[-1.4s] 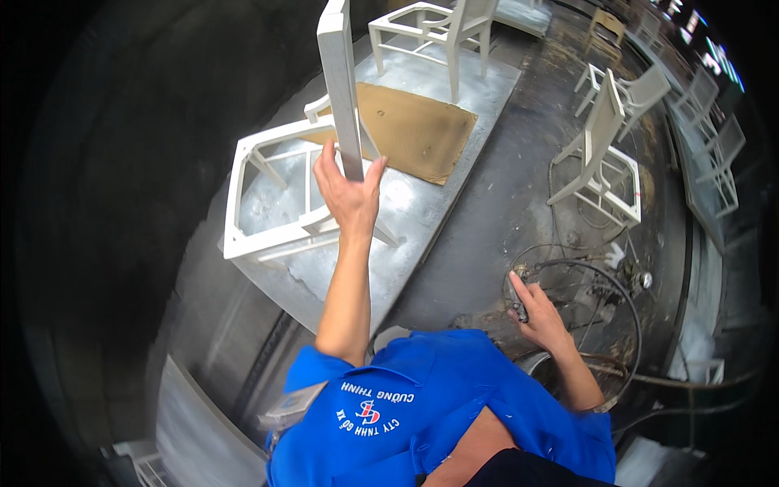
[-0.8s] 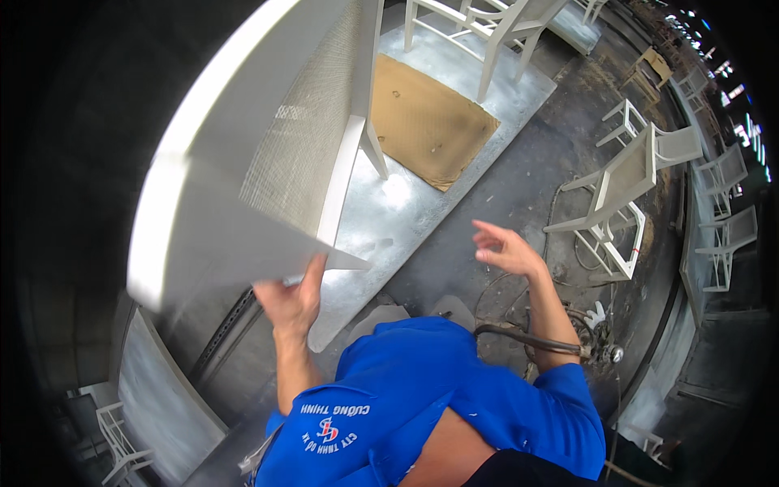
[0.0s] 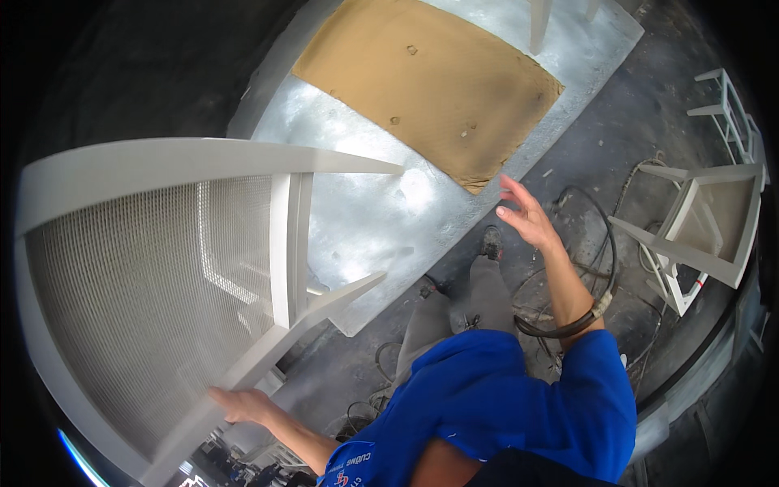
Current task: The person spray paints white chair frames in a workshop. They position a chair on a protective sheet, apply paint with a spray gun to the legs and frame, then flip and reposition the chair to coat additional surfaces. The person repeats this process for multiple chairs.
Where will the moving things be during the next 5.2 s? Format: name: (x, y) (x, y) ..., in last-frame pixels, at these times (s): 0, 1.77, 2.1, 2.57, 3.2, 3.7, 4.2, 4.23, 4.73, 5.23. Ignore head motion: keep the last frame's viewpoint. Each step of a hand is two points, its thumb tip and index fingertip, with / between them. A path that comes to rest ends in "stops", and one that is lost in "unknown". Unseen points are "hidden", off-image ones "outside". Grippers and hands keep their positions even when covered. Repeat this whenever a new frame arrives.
white cane-back chair frame: (250, 262) (396, 179) (409, 169) (396, 175) (374, 122) (358, 93) (370, 100) stops
metal spray gun: (540, 463) (540, 463) (540, 463) (540, 463) (540, 463) (579, 445) (625, 416) (629, 414) (678, 371) (647, 353)
left hand: (215, 384)/(206, 386) (99, 244)/(126, 242) (116, 216)/(147, 226) (263, 352)/(232, 337) (267, 367)/(247, 318) (172, 210)/(186, 204) (672, 453)/(692, 427) (668, 460)/(683, 436) unknown
right hand: (498, 210)/(502, 178) (704, 235)/(663, 111) (690, 230)/(656, 137) (678, 167)/(623, 100) unknown

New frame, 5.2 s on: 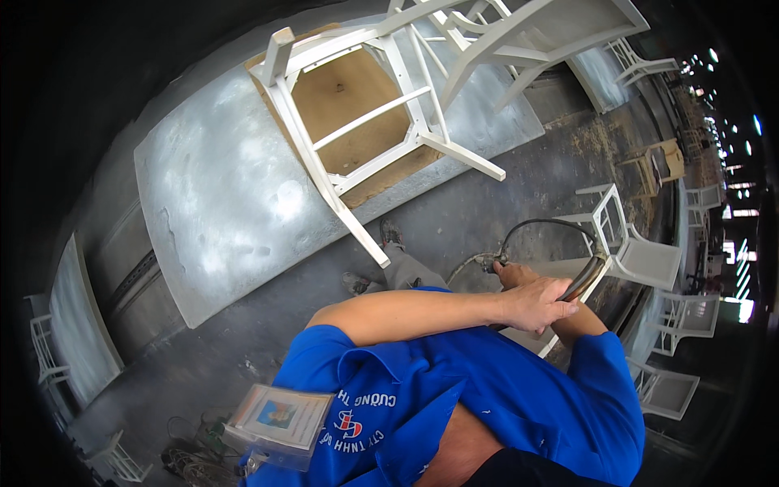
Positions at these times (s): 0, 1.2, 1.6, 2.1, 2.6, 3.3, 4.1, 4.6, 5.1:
metal spray gun: (494, 262) hidden hidden hidden (308, 1) (302, 34) (300, 35) (295, 33) (304, 26)
dark spray gun hose: (589, 275) (574, 202) (545, 24) (507, 5) (457, 34) (399, 73) (402, 71) (402, 73) (412, 75)
left hand: (577, 307)/(565, 307) (511, 271)/(513, 260) (489, 165)/(480, 158) (464, 160)/(458, 155) (439, 172)/(432, 167) (400, 182)/(400, 178) (401, 191)/(402, 185) (403, 196)/(402, 190) (407, 207)/(406, 199)

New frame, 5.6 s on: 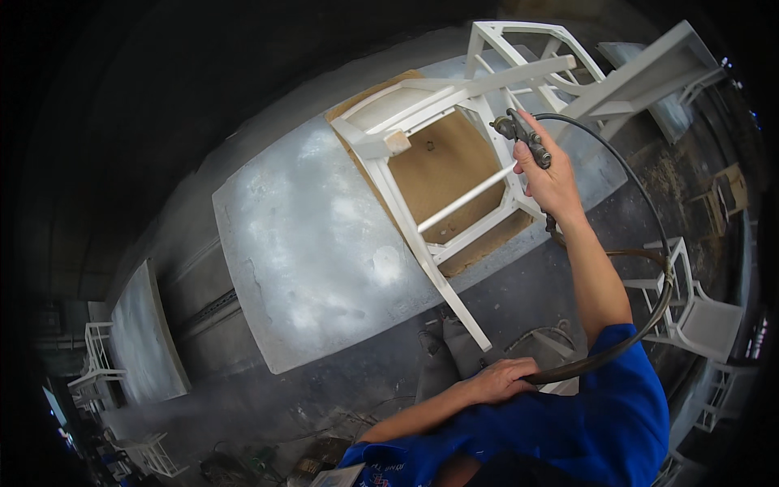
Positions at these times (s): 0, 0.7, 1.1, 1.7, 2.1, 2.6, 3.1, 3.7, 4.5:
white cane-back chair frame: (436, 164) (436, 164) (436, 164) (436, 164) (436, 164) (433, 174) (432, 181) (440, 182) (458, 178)
metal spray gun: (523, 134) (558, 178) (539, 183) (628, 187) (643, 180) (640, 203) (633, 190) (632, 179) (651, 170)
dark spray gun hose: (639, 331) (635, 366) (641, 350) (674, 343) (673, 324) (677, 330) (671, 314) (675, 303) (695, 282)
left hand: (531, 390)/(533, 378) (530, 415)/(530, 404) (544, 405)/(544, 394) (576, 386)/(578, 377) (587, 361)/(591, 349) (460, 339)/(453, 339) (436, 349)/(429, 348) (436, 352)/(425, 349) (439, 356)/(426, 352)
right hand: (512, 143)/(514, 113) (547, 185)/(552, 156) (531, 194)/(531, 157) (625, 196)/(618, 169) (644, 185)/(636, 162) (643, 204)/(634, 187) (638, 188)/(625, 176) (639, 174)/(624, 166) (660, 168)/(641, 156)

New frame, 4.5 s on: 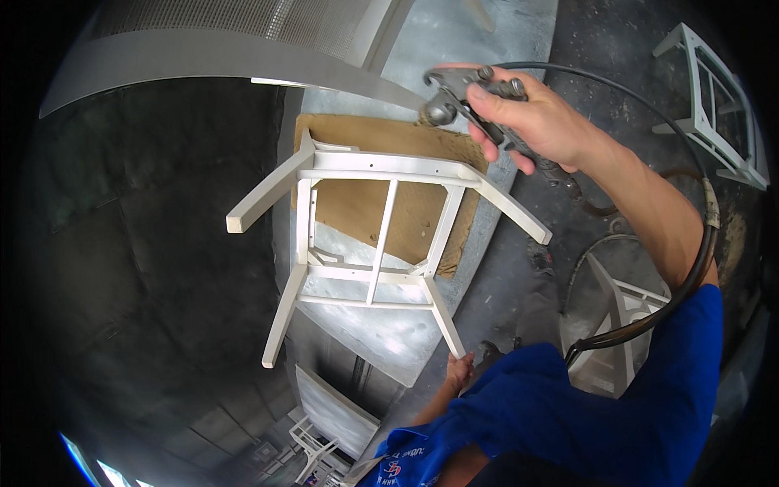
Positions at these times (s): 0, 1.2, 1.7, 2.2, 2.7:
white cane-back chair frame: (377, 222) (376, 229) (356, 260) (329, 326) (314, 375)
metal spray gun: (469, 97) (439, 127) (467, 283) (499, 314) (395, 407)
dark spray gun hose: (684, 290) (643, 333) (608, 443) (599, 461) outside
left hand: (473, 353)/(462, 353) (475, 350)/(465, 349) (478, 339)/(470, 340) (480, 330)/(477, 333) (457, 343)/(458, 338)
right hand: (466, 93)/(442, 84) (430, 132)/(419, 107) (464, 300)/(439, 253) (489, 327)/(488, 287) (393, 418)/(373, 382)

